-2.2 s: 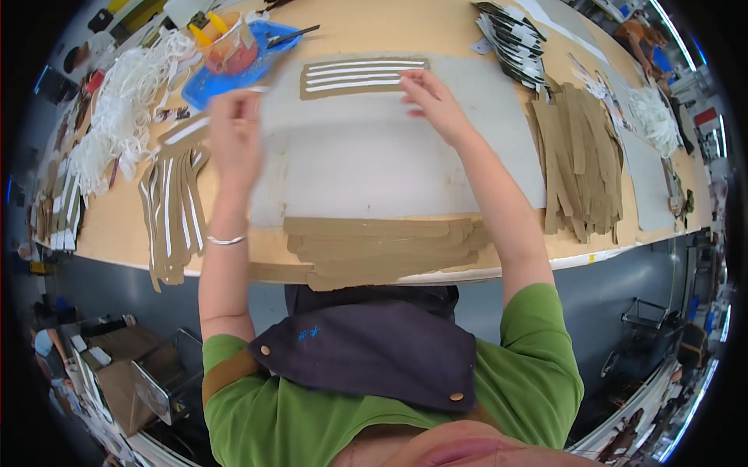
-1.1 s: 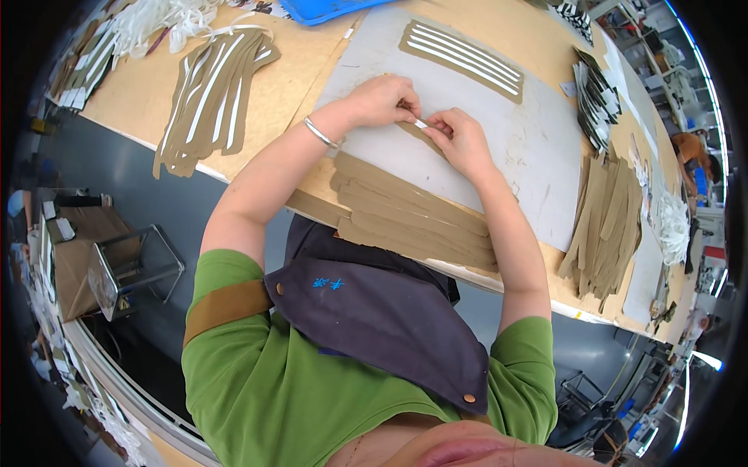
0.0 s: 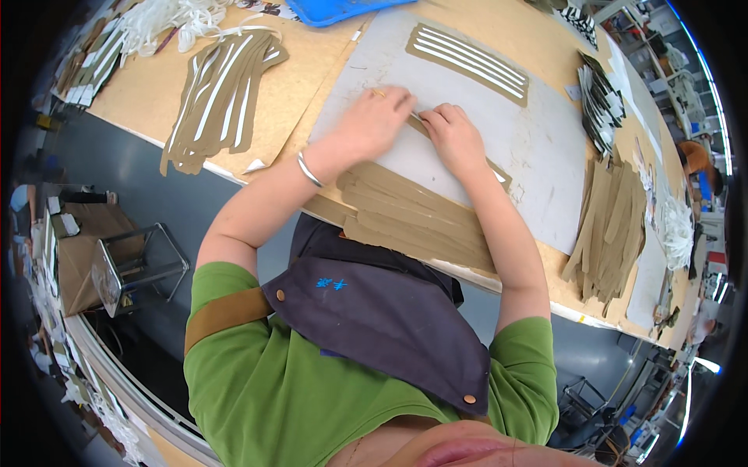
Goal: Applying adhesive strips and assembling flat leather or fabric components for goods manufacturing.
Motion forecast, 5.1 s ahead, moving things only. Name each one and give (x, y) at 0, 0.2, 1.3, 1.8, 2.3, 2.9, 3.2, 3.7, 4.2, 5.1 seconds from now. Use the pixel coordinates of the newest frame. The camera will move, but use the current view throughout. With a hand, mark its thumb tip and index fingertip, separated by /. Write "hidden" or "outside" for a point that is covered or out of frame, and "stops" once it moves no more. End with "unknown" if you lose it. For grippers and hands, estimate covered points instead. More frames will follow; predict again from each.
tan strip with white tape: (435, 132) (436, 136) (428, 134) (411, 125) (408, 123) (410, 124) (439, 134) hidden hidden hidden
tan strip with white tape: (466, 67) (466, 67) (466, 67) (466, 67) (466, 67) (466, 67) (466, 67) (466, 67) (470, 43) (422, 117)
left hand: (400, 120)/(412, 99) (410, 143)/(415, 115) (430, 167)/(432, 134) (432, 171)/(434, 132) (440, 179)/(455, 149) (393, 136)/(387, 99) (380, 120)/(407, 105) (468, 102)/(475, 95) (457, 39)/(457, 46) (400, 135)/(408, 117)
right hand: (428, 126)/(425, 117) (443, 141)/(443, 134) (452, 149)/(450, 141) (458, 156)/(457, 150) (471, 169)/(467, 160) (470, 171)/(466, 160) (493, 164)/(492, 158) (535, 111)/(529, 101) (520, 111)/(516, 95) (525, 203)/(524, 194)

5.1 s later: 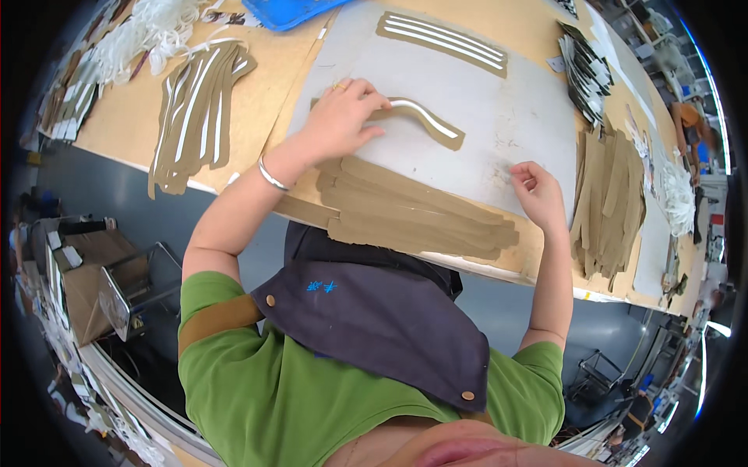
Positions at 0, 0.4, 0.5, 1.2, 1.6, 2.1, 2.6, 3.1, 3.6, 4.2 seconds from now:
tan strip with white tape: (395, 106) (390, 111) (412, 124) (398, 113) (397, 112) (401, 117) (408, 118) (410, 123) stops
left hand: (377, 127)/(382, 108) (358, 119)/(364, 106) (365, 120)/(372, 108) (381, 108)/(384, 100) (376, 100)/(384, 100) (366, 101)/(386, 104) (369, 117)/(380, 93) (369, 108)/(360, 70) (391, 141)/(388, 102) (411, 154)/(407, 116)
right hand: (516, 183)/(514, 173) (454, 146)/(446, 137) (481, 169)/(476, 164) (404, 118)/(411, 113) (406, 117)/(408, 110) (411, 121)/(406, 114) (402, 111)/(400, 103) (433, 134)/(435, 128) (440, 140)/(440, 135) (432, 133)/(430, 128)

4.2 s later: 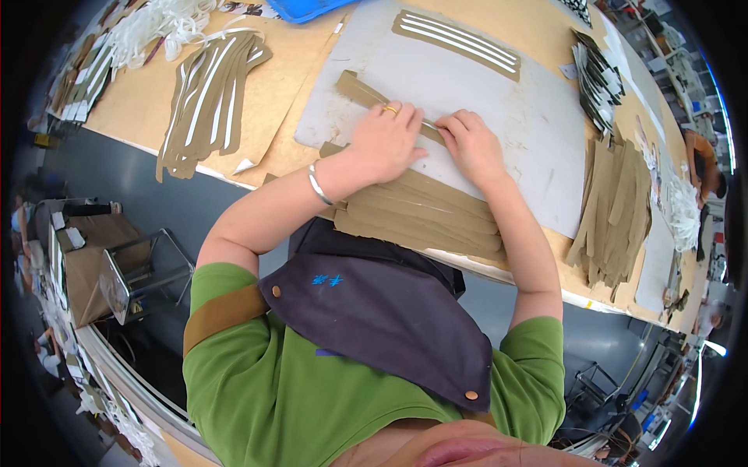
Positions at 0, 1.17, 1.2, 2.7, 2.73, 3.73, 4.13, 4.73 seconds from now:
tan strip with white tape: (423, 125) (408, 121) (407, 119) hidden hidden hidden hidden hidden
tan strip with white tape: (457, 44) (457, 44) (457, 44) (405, 7) outside (432, 128) (415, 108) (416, 112)
left hand: (420, 152)/(418, 114) (418, 153)/(420, 120) (413, 150)/(413, 117) outside/(401, 1) outside (403, 118)/(405, 98) (400, 100)/(403, 94) (376, 91)/(395, 85)
right hand: (442, 132)/(440, 127) (468, 158)/(455, 145) (467, 159)/(455, 145) (514, 83)/(509, 71) (514, 84)/(510, 71) (484, 139)/(485, 125) (415, 111)/(421, 103) (434, 118)/(426, 109)

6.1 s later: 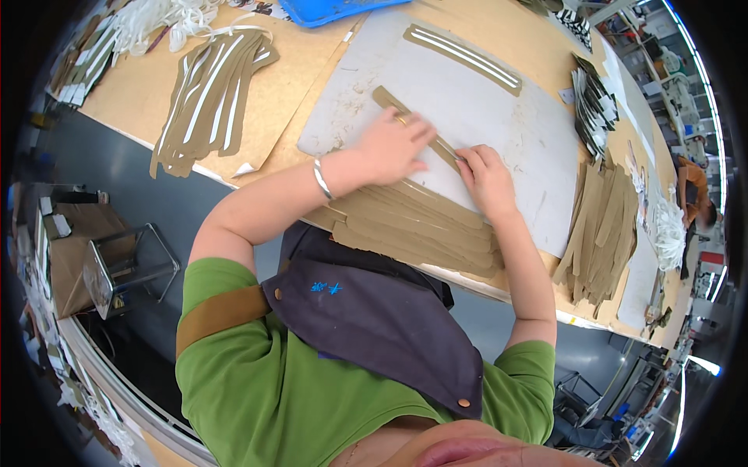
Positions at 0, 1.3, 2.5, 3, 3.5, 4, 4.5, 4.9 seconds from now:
tan strip with white tape: (442, 149) (415, 130) (415, 128) (407, 123) (403, 121) (404, 119) hidden hidden
left hand: (418, 155)/(426, 123) (419, 164)/(433, 144) (427, 166)/(434, 135) (433, 174)/(442, 142) (437, 173)/(452, 150) (381, 123)/(378, 87) (365, 139)/(384, 123) (479, 81)/(480, 77)
right hand: (460, 163)/(461, 154) (443, 147)/(446, 143) (454, 154)/(452, 146) (463, 161)/(461, 153) (476, 172)/(466, 160) (466, 164)/(462, 156) (519, 200)/(513, 192) (519, 101)/(514, 86)

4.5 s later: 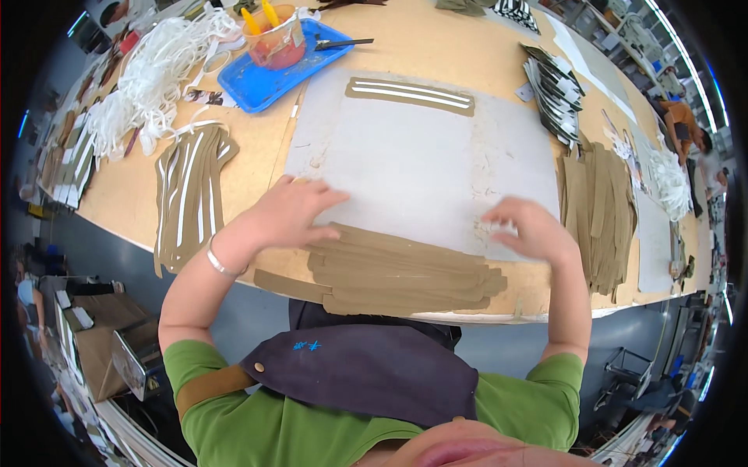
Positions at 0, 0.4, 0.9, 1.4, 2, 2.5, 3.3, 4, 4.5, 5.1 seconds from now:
tan strip with white tape: (410, 96) (408, 98) (266, 61) (390, 179) (407, 178) (393, 170) (393, 171) (399, 179) (387, 175) (375, 172)
left hand: (330, 211)/(344, 190) (429, 112)/(430, 106) (249, 54)/(257, 54) (397, 192)/(405, 184) (397, 176)/(396, 165) (379, 164)/(385, 159) (353, 161)/(367, 141) (382, 183)/(372, 143) (410, 211)/(406, 173) (421, 221)/(429, 188)
right hand: (494, 223)/(487, 217) (476, 116)/(467, 102) (473, 117)/(471, 100) (437, 173)/(434, 155) (410, 179)/(416, 169) (408, 172)/(408, 165) (398, 170)/(389, 162) (420, 185)/(420, 180) (437, 193)/(434, 187) (450, 200)/(441, 191)

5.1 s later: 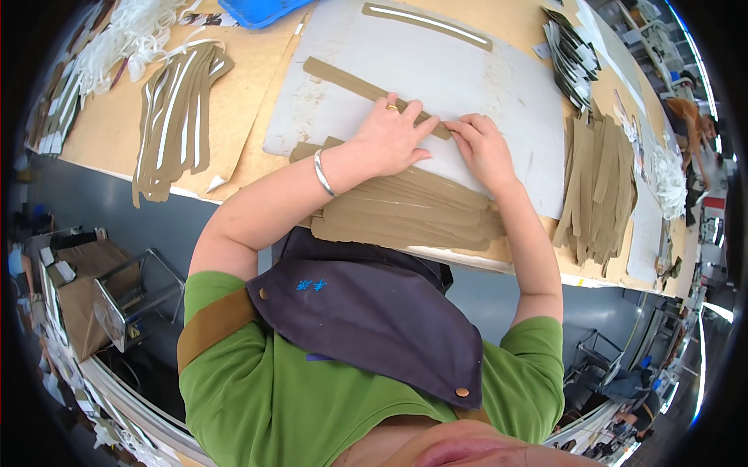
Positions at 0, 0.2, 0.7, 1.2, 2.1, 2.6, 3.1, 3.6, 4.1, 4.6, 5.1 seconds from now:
tan strip with white tape: (429, 22) (429, 22) (429, 22) (429, 22) (436, 23) (450, 93) (424, 70) (386, 101) (384, 100) (389, 105) (395, 108)
left hand: (425, 153)/(437, 121) (424, 152)/(438, 121) (408, 141)/(407, 103) (351, 101)/(370, 88) (413, 19)/(404, 17) (398, 58)/(399, 38) (394, 50)/(408, 26) (374, 96)/(379, 88) (364, 89)/(375, 89) (350, 88)/(369, 87) (367, 112)/(375, 88)
right hand: (457, 136)/(449, 126) (459, 138)/(449, 128) (462, 143)/(447, 132) (466, 125)/(466, 117) (433, 117)/(424, 107) (536, 107)/(520, 81) (447, 135)/(445, 114) (396, 102)/(401, 85) (397, 105)/(396, 99) (407, 111)/(396, 103) (406, 110)/(403, 103)

